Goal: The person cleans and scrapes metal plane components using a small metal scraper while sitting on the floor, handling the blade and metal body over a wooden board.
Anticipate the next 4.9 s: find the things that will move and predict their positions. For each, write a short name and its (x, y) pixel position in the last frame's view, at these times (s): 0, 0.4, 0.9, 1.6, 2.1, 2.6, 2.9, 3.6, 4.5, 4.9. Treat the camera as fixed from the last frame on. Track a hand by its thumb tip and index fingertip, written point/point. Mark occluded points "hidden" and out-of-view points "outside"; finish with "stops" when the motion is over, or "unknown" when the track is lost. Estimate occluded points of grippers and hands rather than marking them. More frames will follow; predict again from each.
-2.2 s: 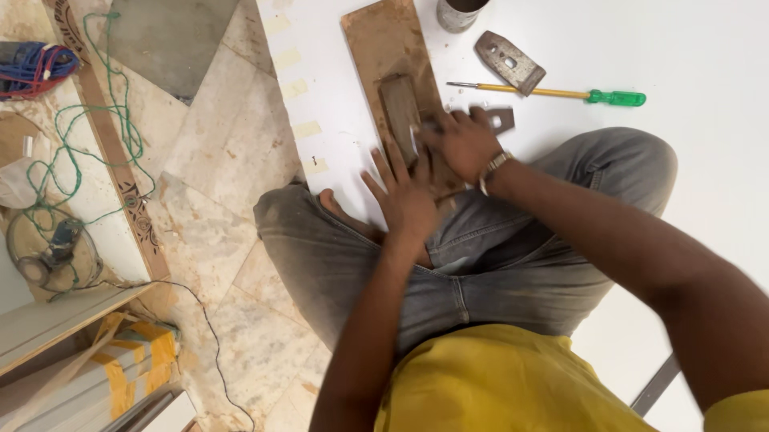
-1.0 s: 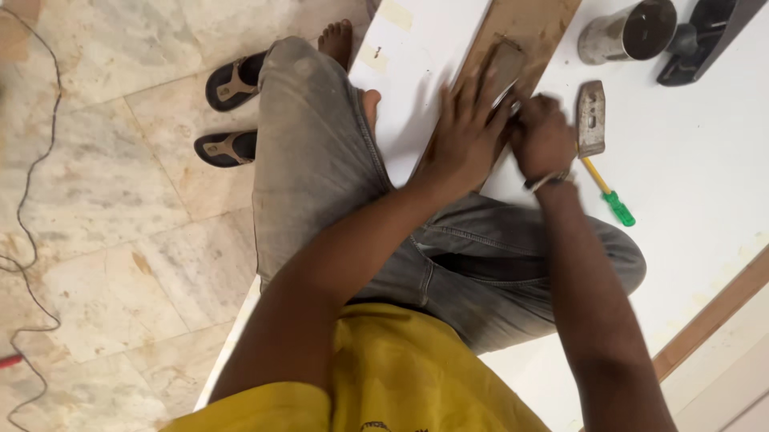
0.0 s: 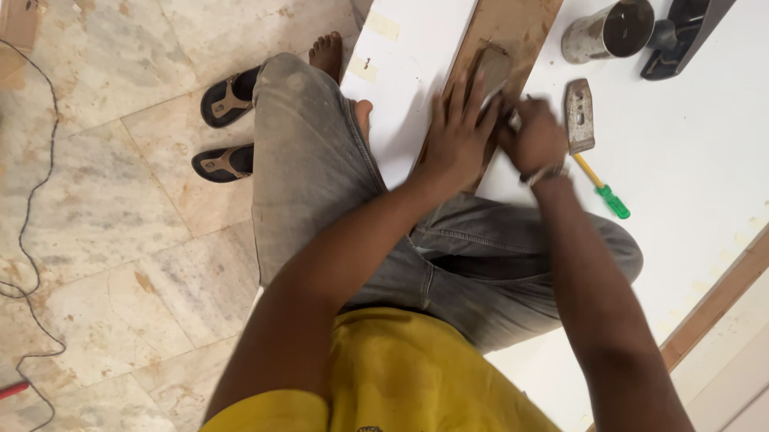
slotted steel plane blade: (517, 118) (502, 139) (515, 151) (542, 78) (534, 86) (533, 84) (525, 104) (516, 129) (507, 125) (525, 97)
left hand: (482, 143)/(494, 97) (473, 175)/(481, 112) (474, 195)/(480, 126) (510, 125)/(515, 61) (505, 132)/(507, 67) (501, 129)/(508, 66) (485, 149)/(497, 84) (473, 174)/(488, 109) (469, 172)/(479, 106) (497, 125)/(500, 75)
right hand: (499, 131)/(503, 97) (494, 141)/(490, 103) (493, 154)/(487, 122) (527, 94)/(524, 56) (513, 98)/(512, 61) (514, 93)/(514, 62) (508, 117)/(504, 85) (501, 134)/(496, 98) (492, 132)/(490, 95) (506, 108)/(507, 81)

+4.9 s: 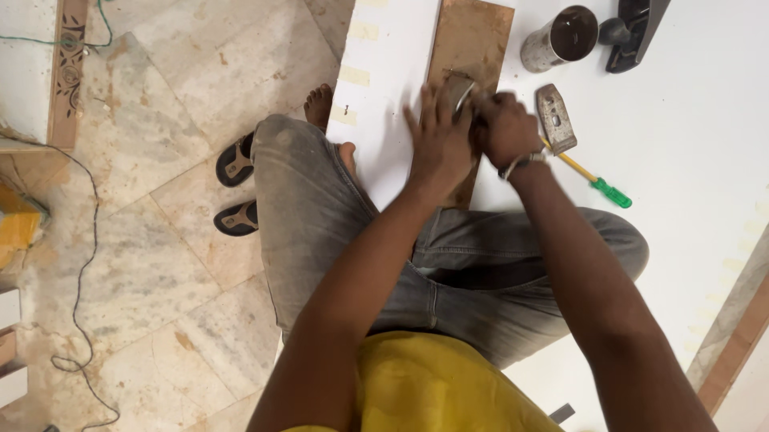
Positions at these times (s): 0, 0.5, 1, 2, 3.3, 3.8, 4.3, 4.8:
slotted steel plane blade: (493, 113) (565, 156) (601, 77) (587, 86) (472, 158) (476, 153) (489, 125) (481, 135)
left hand: (473, 144)/(465, 99) (432, 154)/(412, 140) (426, 156)/(416, 143) (379, 136)/(384, 136) (437, 183)/(412, 144) (443, 221)/(441, 149) (451, 185)/(451, 119) (453, 188)/(452, 123)
right hand: (478, 126)/(474, 102) (557, 135)/(546, 124) (587, 81)/(608, 35) (580, 80)/(591, 60) (445, 170)/(451, 131) (455, 166)/(449, 131) (466, 134)/(463, 105) (462, 136)/(460, 111)

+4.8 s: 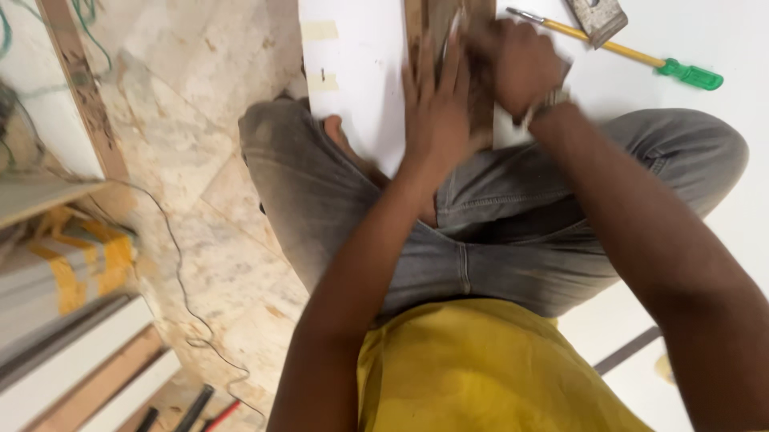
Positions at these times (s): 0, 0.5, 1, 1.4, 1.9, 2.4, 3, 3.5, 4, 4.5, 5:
slotted steel plane blade: (502, 54) (494, 71) (498, 77) (501, 46) (509, 40) (509, 37) (510, 37) (512, 24) (509, 16) (504, 33) (504, 31)
left hand: (485, 129)/(461, 54) (475, 136)/(451, 65) (483, 135)/(459, 63) (482, 113)/(456, 41) (484, 102)/(467, 27) (490, 102)/(461, 24) (487, 93)/(465, 30) (484, 92)/(462, 23) (481, 89)/(460, 19) (471, 111)/(454, 38) (481, 107)/(456, 39)
right hand: (481, 64)/(470, 34) (472, 73)/(457, 45) (469, 107)/(463, 54) (472, 95)/(463, 29) (473, 71)/(472, 10) (476, 62)/(470, 14) (481, 33)/(472, 5) (480, 37)/(467, 4) (473, 31)/(463, 2) (475, 44)/(455, 16) (469, 39)/(460, 10)

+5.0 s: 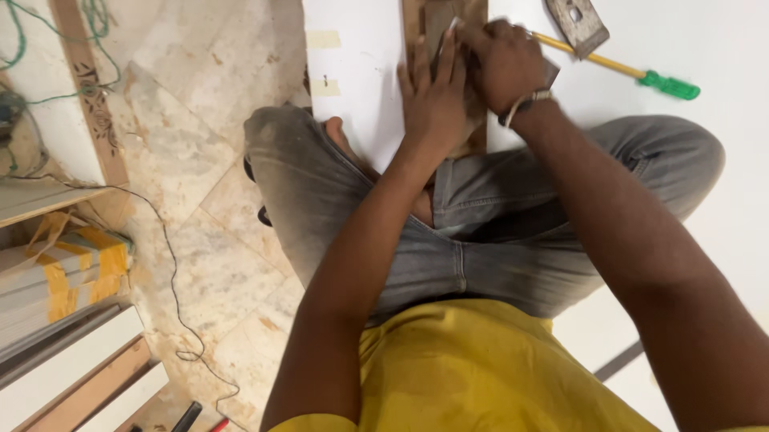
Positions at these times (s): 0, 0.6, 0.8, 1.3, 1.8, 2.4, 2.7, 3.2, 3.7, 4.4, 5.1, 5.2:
slotted steel plane blade: (502, 55) (501, 45) (497, 88) (497, 67) (500, 35) (508, 58) (509, 51) (512, 119) (491, 113) (472, 136) (477, 127) (480, 125)
left hand: (481, 127)/(457, 62) (475, 98)/(461, 43) (476, 132)/(457, 78) (481, 120)/(455, 56) (488, 92)/(458, 31) (486, 128)/(460, 65) (481, 115)/(461, 59) (468, 164)/(448, 131) (420, 105)/(423, 94) (458, 119)/(456, 87) (453, 112)/(450, 90) (452, 111)/(448, 90)
right hand: (470, 63)/(461, 36) (473, 49)/(463, 19) (472, 87)/(460, 57) (469, 66)/(459, 39) (472, 40)/(461, 15) (478, 65)/(462, 43) (475, 60)/(465, 35) (490, 131)/(463, 105) (503, 91)/(479, 88) (476, 120)/(455, 123) (485, 112)/(460, 108) (487, 108)/(462, 104)

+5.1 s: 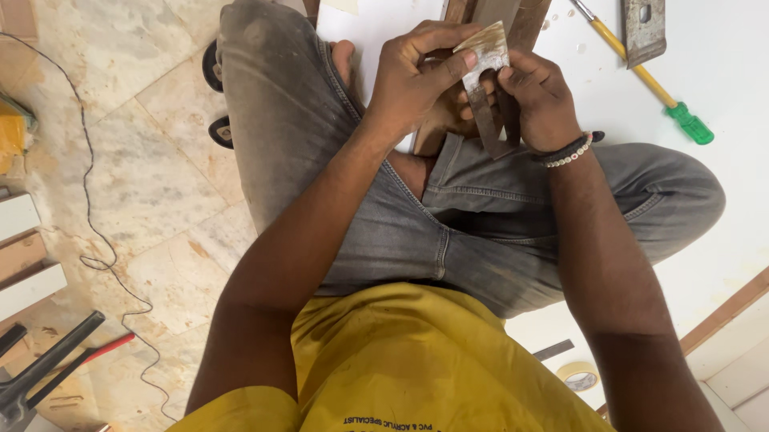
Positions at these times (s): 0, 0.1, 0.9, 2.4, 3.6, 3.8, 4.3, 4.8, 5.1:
slotted steel plane blade: (490, 86) (494, 86) (497, 84) (446, 119) (459, 116) (451, 115) (444, 127) (464, 134) (456, 140)
left hand: (472, 59)/(478, 32) (472, 57)/(476, 32) (469, 49)/(464, 41) (319, 30)/outside (306, 23)/outside (329, 23)/outside (321, 22)/outside unknown
right hand: (505, 73)/(480, 59) (508, 70)/(483, 57) (534, 56)/(488, 46) (425, 153)/(426, 97) (439, 143)/(446, 86) (434, 145)/(437, 91) (432, 158)/(426, 108) (467, 116)/(453, 121) (453, 120)/(445, 129)

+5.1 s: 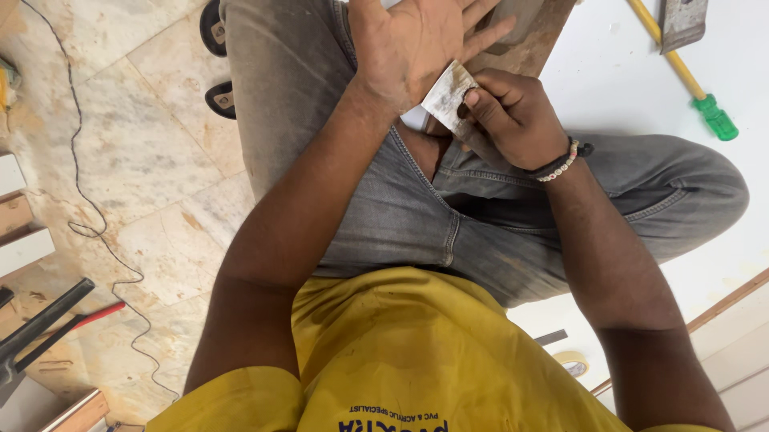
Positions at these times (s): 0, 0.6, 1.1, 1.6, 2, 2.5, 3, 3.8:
slotted steel plane blade: (471, 115) (461, 131) (506, 95) (456, 105) (456, 91) (506, 43) (525, 34) (521, 39)
left hand: outside outside outside outside outside outside (514, 27)/(510, 30) (503, 2)/outside
right hand: (470, 93)/(460, 103) (456, 108)/(457, 125) (544, 69)/(489, 73) (437, 130)/(436, 66) (438, 117)/(443, 56) (481, 60)/outside (497, 45)/outside (491, 55)/outside

